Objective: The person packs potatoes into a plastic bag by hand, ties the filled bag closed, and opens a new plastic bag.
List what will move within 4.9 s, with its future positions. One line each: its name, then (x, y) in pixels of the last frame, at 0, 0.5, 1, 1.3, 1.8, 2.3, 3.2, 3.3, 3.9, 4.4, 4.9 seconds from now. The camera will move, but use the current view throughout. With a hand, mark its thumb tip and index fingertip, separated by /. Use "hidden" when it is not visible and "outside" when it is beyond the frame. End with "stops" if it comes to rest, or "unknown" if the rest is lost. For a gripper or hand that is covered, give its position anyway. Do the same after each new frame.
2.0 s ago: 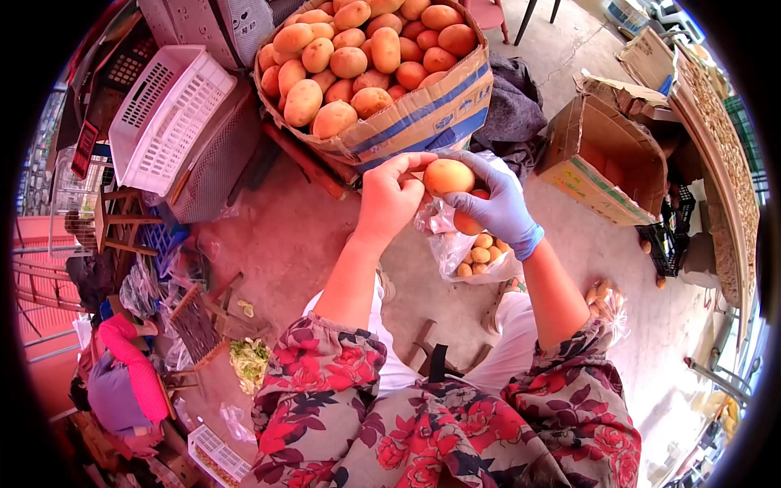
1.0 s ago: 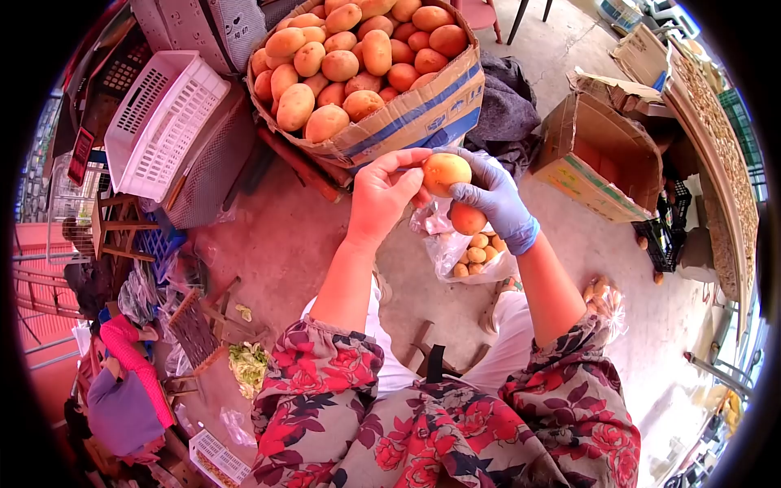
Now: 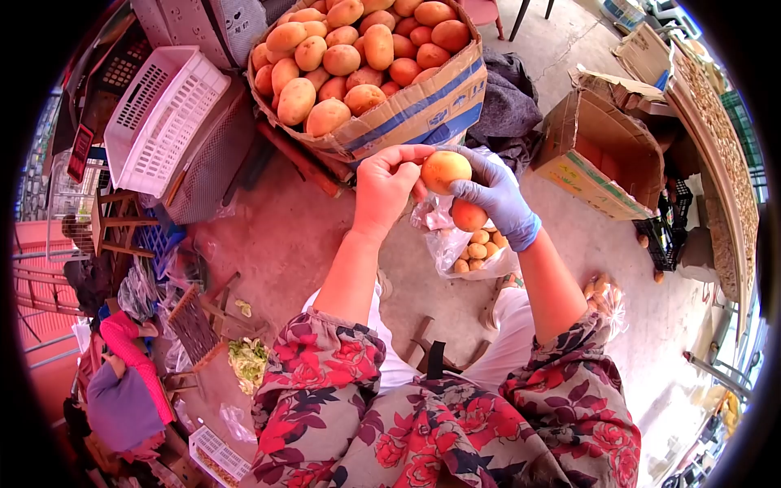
yellow oval potato: (445, 171) (446, 172) (450, 171) (448, 176) (451, 169) (444, 174) (457, 172) (459, 168) (469, 157) (451, 166) (408, 158)
small round potato: (469, 213) (474, 211) (475, 210) (471, 213) (474, 209) (467, 216) (477, 201) (476, 200) (474, 197) (456, 211) (484, 195)
left hand: (419, 162)/(429, 150) (419, 158)/(428, 153) (440, 175)/(436, 162) (435, 175)/(431, 171) (432, 169)/(429, 156) (427, 171)/(430, 155) (464, 177)/(463, 154) (459, 169)/(458, 150) (465, 192)/(469, 181) (456, 164)/(446, 143) (381, 144)/(403, 131)
right hand: (451, 188)/(444, 151) (459, 174)/(442, 164) (463, 166)/(443, 166) (455, 169)/(439, 166) (462, 164)/(443, 167) (446, 178)/(438, 163) (476, 157)/(453, 174) (474, 156)/(453, 170) (475, 151)/(465, 148) (439, 189)/(453, 146) (473, 176)/(460, 155)

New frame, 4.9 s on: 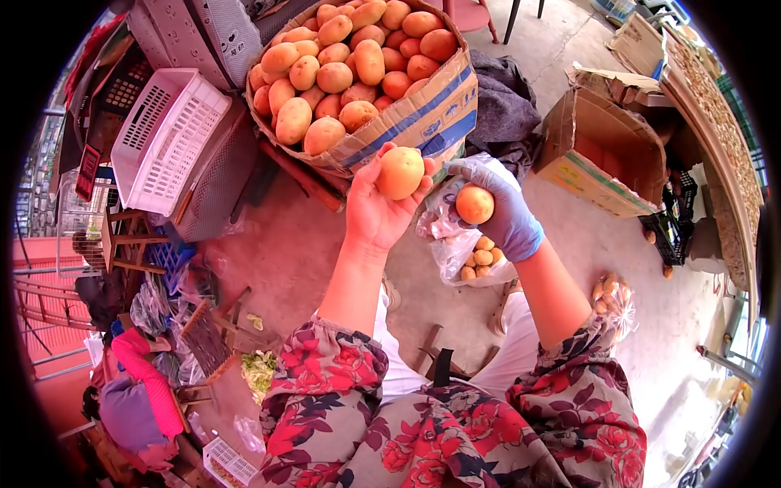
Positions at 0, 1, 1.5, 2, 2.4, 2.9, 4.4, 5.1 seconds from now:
small round potato: (475, 204) (478, 266) hidden hidden hidden hidden hidden hidden
knobby pear-shaped potato: hidden hidden hidden hidden hidden (363, 80) (511, 184) (504, 183)
oblong spotted potato: hidden hidden hidden hidden hidden (361, 120) (499, 221) (493, 218)
left hand: (372, 161)/(392, 147) (458, 271)/(457, 266) (454, 243)/(462, 241) (459, 231)/(458, 223) (378, 196)/(365, 187) (401, 187)/(394, 176) (490, 198)/(487, 170) (484, 190)/(487, 172)
right hand: (463, 186)/(450, 165) (477, 247)/(479, 247) (467, 245)/(462, 245) (332, 97)/(337, 83) (309, 94)/(344, 57) (374, 59)/(353, 64) (504, 175)/(486, 178) (526, 167)/(499, 170)

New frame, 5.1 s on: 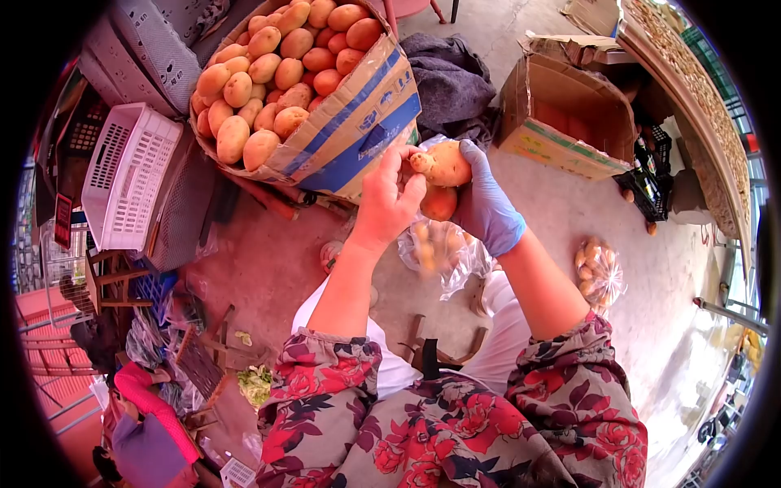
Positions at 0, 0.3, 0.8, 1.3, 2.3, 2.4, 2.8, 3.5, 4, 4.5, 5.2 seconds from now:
knobby pear-shaped potato: (444, 163) (444, 163) (442, 164) (444, 160) (434, 152) (436, 152) (438, 158) (443, 164) (454, 152) (456, 150) (458, 147)
oblong spotted potato: (438, 203) (438, 203) (440, 203) (433, 200) (430, 195) (432, 193) (433, 190) (432, 185) (431, 182) (434, 180) (434, 176)
left hand: (421, 175)/(420, 156) (427, 176)/(418, 151) (419, 176)/(414, 154) (398, 152)/(401, 159) (416, 173)/(404, 149) (413, 171)/(401, 148) (414, 174)/(409, 153) (412, 173)/(417, 165) (375, 151)/(385, 152) (426, 187)/(416, 175) (400, 167)/(396, 162)
right hand: (465, 143)/(438, 150) (463, 142)/(430, 153) (460, 144)/(434, 152) (466, 139)/(430, 150) (459, 138)/(422, 145) (459, 143)/(425, 144) (460, 144)/(432, 143) (455, 155)/(430, 147) (483, 131)/(434, 139) (485, 132)/(435, 135) (486, 126)/(434, 130)

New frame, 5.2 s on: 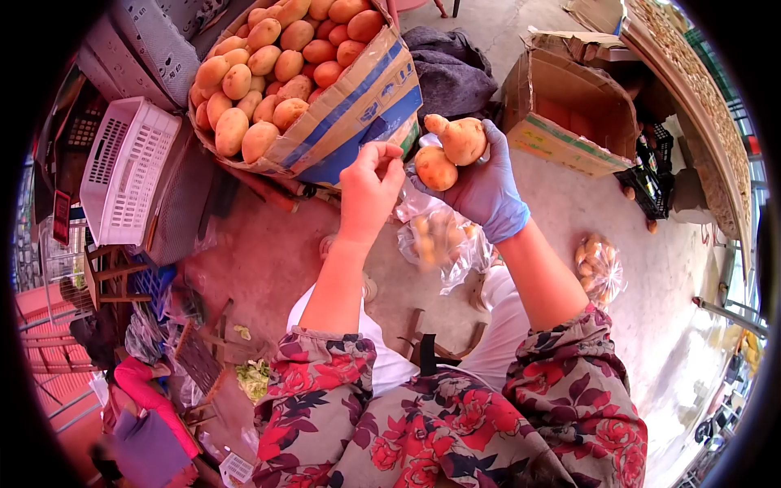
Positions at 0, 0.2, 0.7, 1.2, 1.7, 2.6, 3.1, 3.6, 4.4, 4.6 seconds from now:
knobby pear-shaped potato: (461, 139) (459, 140) (448, 146) (471, 134) (467, 135) (456, 176) (458, 175) (470, 210) (510, 240) (483, 260)
oblong spotted potato: (436, 168) (436, 169) (438, 176) (442, 159) (439, 160) (410, 152) (405, 149) (427, 177) (507, 210) (482, 235)
left hand: (402, 159)/(398, 154) (418, 165)/(409, 163) (428, 179)/(418, 169) (414, 168)/(414, 165) (433, 172)/(422, 176) (422, 167)/(418, 142) (422, 172)/(402, 134) (432, 178)/(428, 152) (461, 277)/(453, 264) (442, 252)/(439, 249)
right hand: (489, 119)/(437, 122) (476, 120)/(435, 126) (472, 121)/(425, 130) (485, 118)/(444, 115) (492, 119)/(442, 119) (467, 201)/(438, 158) (452, 141)/(439, 146) (450, 174)/(438, 192) (520, 210)/(501, 218) (495, 233)/(479, 241)

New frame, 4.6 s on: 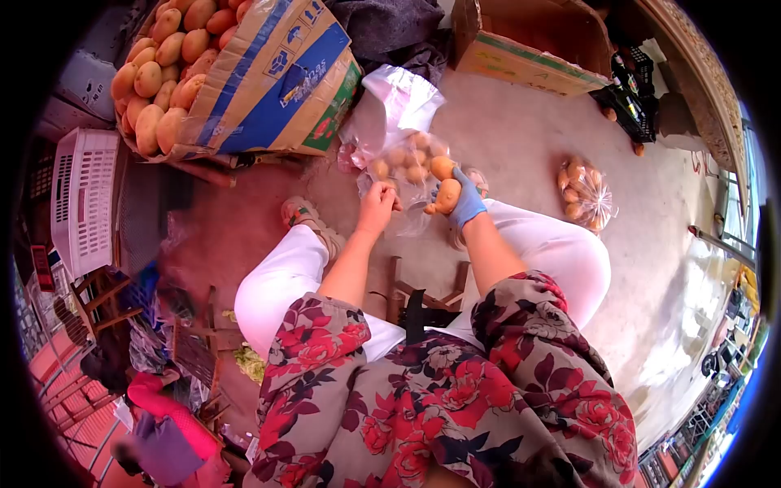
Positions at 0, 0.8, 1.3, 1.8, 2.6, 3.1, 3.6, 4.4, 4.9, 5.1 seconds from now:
knobby pear-shaped potato: (447, 195) (424, 194) hidden hidden hidden hidden hidden hidden hidden hidden
oblong spotted potato: (442, 168) (411, 165) hidden hidden hidden hidden hidden hidden hidden hidden
large plump potato: (172, 129) (172, 129) (172, 129) (172, 129) (172, 129) (172, 129) (172, 129) (147, 132) (234, 138) (262, 141)
large oval potato: hidden hidden hidden hidden hidden hidden (144, 40) (182, 64) (234, 99) (308, 91)
left hand: (397, 194)/(394, 191) (347, 191)/(352, 183) (347, 196)/(347, 176) (335, 204)/(338, 199) (219, 137)/(230, 132) (136, 188)/(145, 183) (132, 198)/(136, 203) (137, 183)/(143, 180) (201, 147)/(217, 108) (222, 157)/(242, 103)
right hand: (456, 165)/(439, 176) (427, 166)/(410, 179) (406, 184)/(411, 182) (453, 153)/(462, 147) (195, 98)/(188, 103) (111, 100)/(107, 55) (139, 61)/(150, 25) (127, 154)/(150, 118) (248, 172)/(222, 105) (303, 128)/(299, 63)

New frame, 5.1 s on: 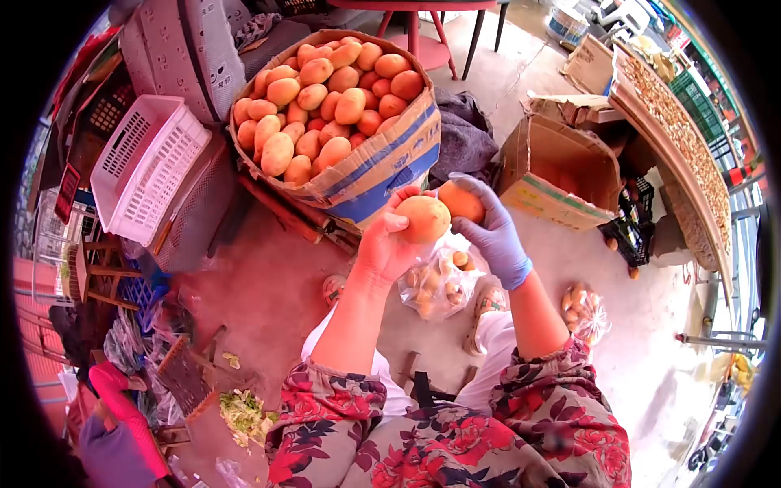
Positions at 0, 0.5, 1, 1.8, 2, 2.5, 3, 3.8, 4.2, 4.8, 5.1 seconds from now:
large plump potato: (422, 220) (458, 233) (440, 215) (434, 219) (446, 224) (453, 231) (453, 233) (448, 238) (442, 238) stops
large oval potato: (461, 201) (479, 190) (436, 171) (430, 173) (453, 179) (460, 188) (461, 194) (457, 192) (450, 193) stops
left hand: (401, 217)/(417, 188) (452, 181)/(466, 190) (428, 172)/(422, 165) (418, 178)/(421, 168) (448, 191)/(435, 166) (455, 196)/(449, 175) (467, 210)/(452, 173) (461, 200)/(446, 174) (458, 196)/(445, 181) (457, 194)/(449, 184) (456, 198)/(439, 183)
right hand: (453, 223)/(458, 181) (487, 194)/(478, 172) (451, 226)/(454, 190) (487, 182)/(496, 166) (489, 188)/(479, 163) (483, 195)/(476, 176) (479, 201)/(472, 188) (463, 218)/(474, 179) (461, 217)/(468, 191) (457, 214)/(470, 187) (458, 214)/(468, 195)

